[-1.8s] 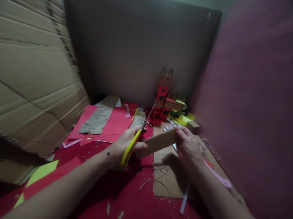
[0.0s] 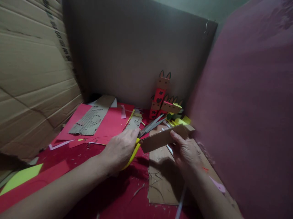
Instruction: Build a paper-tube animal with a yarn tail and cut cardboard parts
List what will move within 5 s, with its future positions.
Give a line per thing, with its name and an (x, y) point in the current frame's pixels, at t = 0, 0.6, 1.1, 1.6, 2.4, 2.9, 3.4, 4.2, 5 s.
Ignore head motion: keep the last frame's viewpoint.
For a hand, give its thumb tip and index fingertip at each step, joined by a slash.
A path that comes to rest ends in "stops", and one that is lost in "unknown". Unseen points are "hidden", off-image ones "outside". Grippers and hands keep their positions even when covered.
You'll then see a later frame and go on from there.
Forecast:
scissors with yellow and red handles: (139, 140) (143, 148) (143, 148) (142, 146) (142, 148) (142, 150) (137, 142) (128, 130) (126, 129)
folded corrugated cardboard strip: (164, 138) (163, 140) (163, 141) (162, 140) (160, 143) (160, 145) (156, 143) (161, 138) (157, 143)
left hand: (136, 143)/(139, 136) (138, 151)/(141, 141) (136, 153)/(139, 149) (137, 153)/(139, 150) (138, 152)/(138, 151) (137, 155)/(136, 157) unknown
right hand: (171, 131)/(175, 128) (169, 134)/(171, 131) (168, 134)/(171, 131) (169, 134)/(173, 130) (167, 134)/(170, 130) (167, 134)/(170, 131) (170, 133)/(173, 131) (177, 136)/(179, 118) (171, 132)/(169, 128)

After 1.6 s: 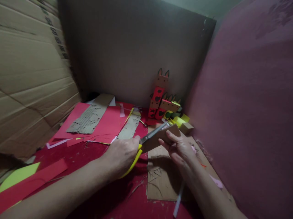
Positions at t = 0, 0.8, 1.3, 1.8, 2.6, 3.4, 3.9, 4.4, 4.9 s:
scissors with yellow and red handles: (140, 144) (140, 145) (141, 147) (135, 140) (126, 128) (124, 127) (135, 127) (116, 124) (128, 140)
folded corrugated cardboard strip: (160, 138) (159, 140) (158, 142) (154, 141) (159, 136) (156, 141) (155, 140) (161, 146) (174, 138)
left hand: (135, 151)/(137, 148) (136, 150)/(136, 148) (135, 153)/(134, 155) unknown
right hand: (167, 131)/(171, 128) (165, 132)/(168, 128) (165, 132)/(169, 129) (168, 130)/(171, 128) (175, 134)/(177, 115) (169, 130)/(167, 126) (163, 133)/(164, 131) (164, 134)/(159, 133) (175, 126)/(185, 115)

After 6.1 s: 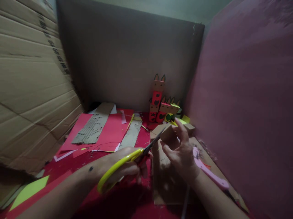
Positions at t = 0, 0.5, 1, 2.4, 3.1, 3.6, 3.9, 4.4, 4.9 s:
scissors with yellow and red handles: (136, 156) (135, 158) (134, 160) (124, 172) (126, 176) (108, 165) (97, 158) (76, 146) hidden
folded corrugated cardboard strip: (168, 136) (173, 145) (175, 147) (173, 154) (172, 156) (173, 157) (171, 158) (171, 154) (165, 152)
left hand: (141, 172)/(147, 178) (137, 170)/(145, 166) (135, 180)/(154, 160) (126, 200)/(143, 192) (129, 199)/(143, 191) unknown
right hand: (165, 142)/(178, 119) (168, 143)/(170, 118) (168, 145)/(167, 140) (164, 156)/(163, 148) (164, 153)/(161, 144) (163, 158)/(162, 149) (158, 157)/(158, 147) (160, 151)/(158, 143) (157, 141)/(156, 135)

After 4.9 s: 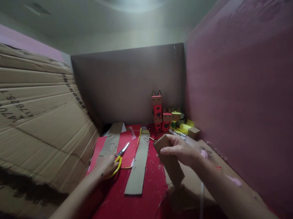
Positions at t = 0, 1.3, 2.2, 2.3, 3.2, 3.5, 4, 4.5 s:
folded corrugated cardboard strip: (170, 161) (154, 155) (162, 146) (161, 146) (152, 162) (153, 161) (154, 162) (155, 166)
short smooth cardboard piece: hidden (153, 154) (146, 152) (142, 153) (142, 149) stops
right hand: (162, 153)/(161, 147) (161, 146)/(148, 162) (166, 141)/(156, 150) (166, 142)/(157, 150) (157, 160)/(152, 171) (157, 158)/(154, 172) (157, 159)/(153, 171) (158, 154)/(152, 159)

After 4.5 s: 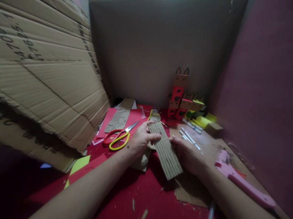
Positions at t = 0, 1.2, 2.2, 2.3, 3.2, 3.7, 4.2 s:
folded corrugated cardboard strip: (165, 150) (171, 136) (173, 140) (173, 139) (173, 138) (173, 137) (173, 132)
left hand: (162, 136)/(156, 123) (164, 143)/(169, 140) (166, 144)/(172, 147) (166, 145)/(171, 147) (164, 146)/(170, 146) (165, 143)/(170, 146) (170, 143)/(171, 145)
right hand: (171, 138)/(162, 142) (171, 141)/(167, 134) (174, 139)/(173, 132) (175, 139)/(173, 131) (174, 143)/(173, 131) (173, 144)/(172, 131) (171, 144)/(169, 132)

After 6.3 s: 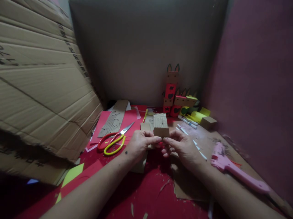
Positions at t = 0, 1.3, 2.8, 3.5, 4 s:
left hand: (162, 139)/(157, 141) (163, 139)/(157, 140) (164, 139)/(155, 138) (165, 139)/(159, 131) (165, 139)/(164, 134)
right hand: (165, 139)/(168, 139) (166, 139)/(174, 141) (167, 138)/(177, 138) (163, 140)/(165, 148) (165, 139)/(167, 147)

